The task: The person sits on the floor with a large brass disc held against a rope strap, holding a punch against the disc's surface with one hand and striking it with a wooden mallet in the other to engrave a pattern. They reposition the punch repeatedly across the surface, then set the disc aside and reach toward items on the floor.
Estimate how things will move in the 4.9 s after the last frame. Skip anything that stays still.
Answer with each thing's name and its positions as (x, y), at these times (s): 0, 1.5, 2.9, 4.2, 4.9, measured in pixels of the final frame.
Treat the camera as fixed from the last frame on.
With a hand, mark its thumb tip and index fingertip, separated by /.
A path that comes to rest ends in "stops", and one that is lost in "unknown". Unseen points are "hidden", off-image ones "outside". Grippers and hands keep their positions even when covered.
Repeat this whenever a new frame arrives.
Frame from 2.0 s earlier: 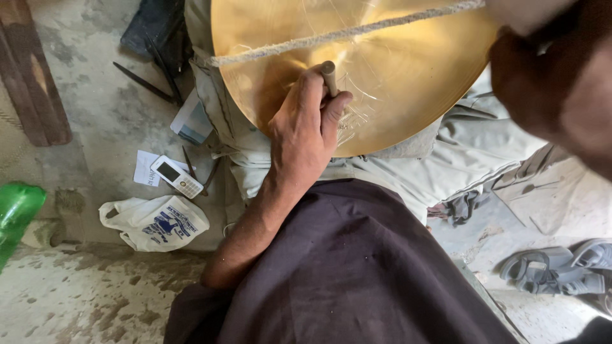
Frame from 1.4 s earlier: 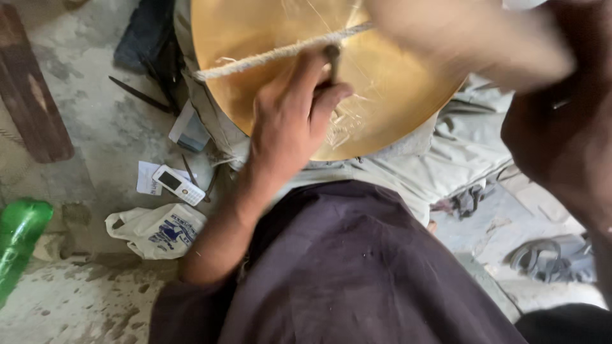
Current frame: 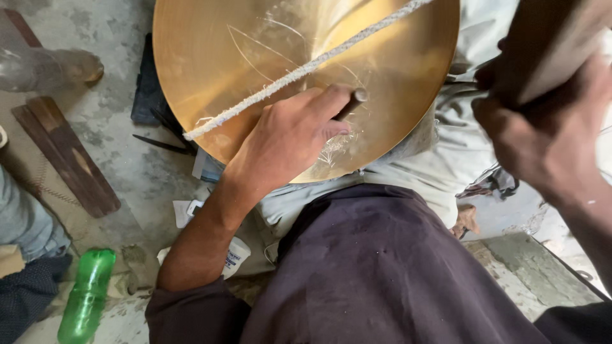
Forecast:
metal engraving punch: (351, 104) (185, 157) (288, 163) (355, 104) (354, 103)
flat wooden mallet: (550, 48) (439, 160) (457, 193) (502, 27) (439, 46)
large brass disc: (306, 48) (315, 54) (328, 56) stops
left hand: (343, 125)/(346, 95) (218, 163)/(201, 146) (325, 172)/(294, 152) (377, 115)/(356, 107) (372, 112)/(352, 106)
right hand: (493, 93)/(488, 69) (456, 142)/(478, 116) (436, 168)/(455, 121) (572, 44)/outside (583, 43)/outside

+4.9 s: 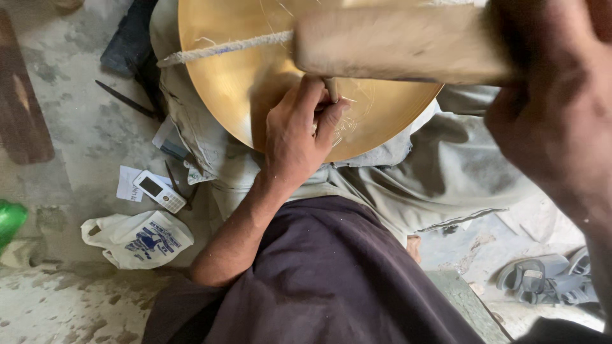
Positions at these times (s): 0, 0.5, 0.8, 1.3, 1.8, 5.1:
flat wooden mallet: (416, 44) (494, 23) (404, 51) (401, 41) (465, 19) hidden
left hand: (346, 102)/(330, 91) (344, 102)/(327, 85) (343, 100)/(328, 83) (344, 101)/(328, 76) stops
right hand: (523, 69)/(504, 5) (523, 67)/(506, 18) (507, 60)/outside (503, 54)/outside (515, 53)/(499, 7) (482, 98)/(476, 81)

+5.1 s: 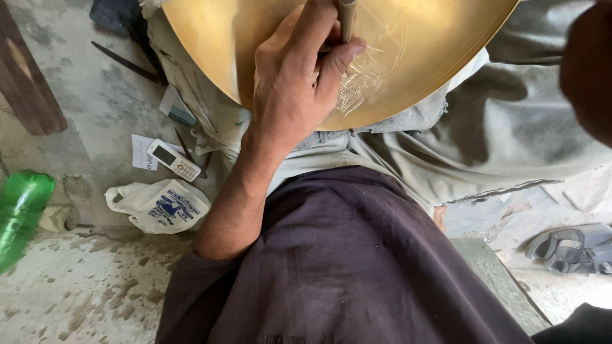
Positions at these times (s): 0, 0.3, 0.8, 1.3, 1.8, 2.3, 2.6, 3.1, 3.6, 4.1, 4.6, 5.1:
metal engraving punch: (346, 21) (344, 19) (339, 18) (299, 6) outside outside outside outside outside outside outside outside
flat wooden mallet: hidden (492, 3) (532, 36) (578, 74) hidden hidden hidden hidden hidden outside outside outside
left hand: (365, 39)/(344, 2) (359, 41)/outside (357, 36)/outside (328, 29)/outside (352, 21)/outside (361, 19)/outside (355, 17)/outside (354, 17)/outside (352, 22)/outside (350, 23)/outside (351, 29)/outside (346, 32)/outside
right hand: (566, 29)/(561, 1) (555, 28)/(551, 6) (546, 33)/(542, 21) (527, 34)/(523, 31) (530, 5)/(525, 12) outside outside outside outside outside outside outside

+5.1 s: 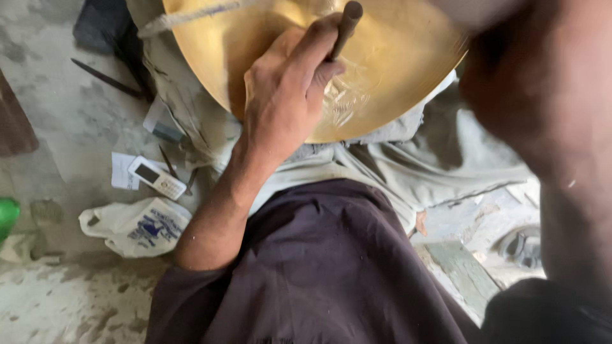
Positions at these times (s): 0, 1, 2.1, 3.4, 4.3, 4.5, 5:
metal engraving punch: (344, 32) (340, 40) (341, 46) (335, 50) (341, 47) stops
flat wooden mallet: (483, 11) (421, 19) (514, 13) (594, 116) (454, 11) (444, 11) (470, 8)
left hand: (342, 62)/(337, 24) (334, 67)/(329, 31) (332, 75)/(336, 33) (353, 72)/(332, 31) (358, 71)/(336, 44) (359, 66)/(340, 30) (360, 68)/(340, 43)
right hand: (497, 35)/(508, 29) (504, 38)/(520, 5) (464, 56)/(469, 25) (529, 138)/(564, 116) (522, 65)/(547, 25) (527, 61)/(554, 19) (537, 54)/(561, 10)

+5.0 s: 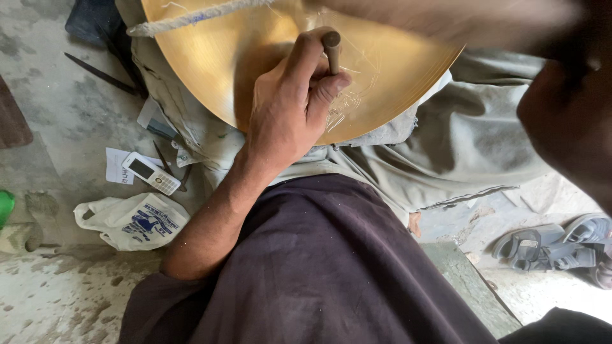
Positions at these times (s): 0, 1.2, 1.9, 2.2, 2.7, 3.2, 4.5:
metal engraving punch: (333, 54) (332, 52) (333, 57) (331, 52) (329, 59) (328, 52) (297, 45)
flat wooden mallet: (459, 21) (442, 14) (439, 22) outside (431, 15) outside (457, 48)
left hand: (349, 77)/(329, 52) (348, 74)/(329, 51) (346, 75)/(331, 48) (344, 75)/(329, 43) (341, 74)/(327, 43) (338, 74)/(328, 39) (322, 64)/(306, 39)
right hand: (524, 69)/(546, 28) (534, 58)/(546, 8) (545, 49)/outside (546, 42)/outside (545, 39)/outside (520, 17)/outside (518, 69)/(519, 20)

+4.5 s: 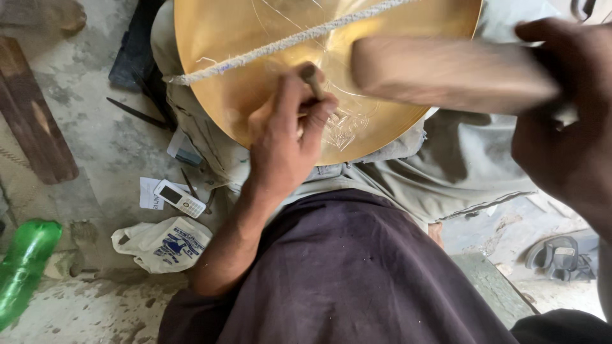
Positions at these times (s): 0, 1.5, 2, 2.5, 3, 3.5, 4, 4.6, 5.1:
metal engraving punch: (314, 84) (331, 87) (331, 88) (333, 86) (335, 84) (336, 83) (335, 85) (334, 83) (332, 80)
flat wooden mallet: (459, 75) (504, 30) (517, 36) (480, 38) (448, 48) (540, 42) (439, 60) (471, 46) (502, 32)
left hand: (337, 99)/(321, 79) (343, 107)/(331, 78) (343, 106)/(332, 75) (344, 105)/(333, 79) (346, 102)/(332, 77) (347, 102)/(334, 70) (344, 100)/(332, 68) (346, 104)/(329, 71) (343, 98)/(331, 66)
right hand: (519, 90)/(513, 49) (488, 64)/(478, 34) (500, 62)/(484, 41) (507, 66)/(494, 44) (511, 75)/(502, 55) (509, 80)/(501, 60) (500, 80)/(495, 62) (503, 73)/(500, 57) (499, 65)/(501, 47)

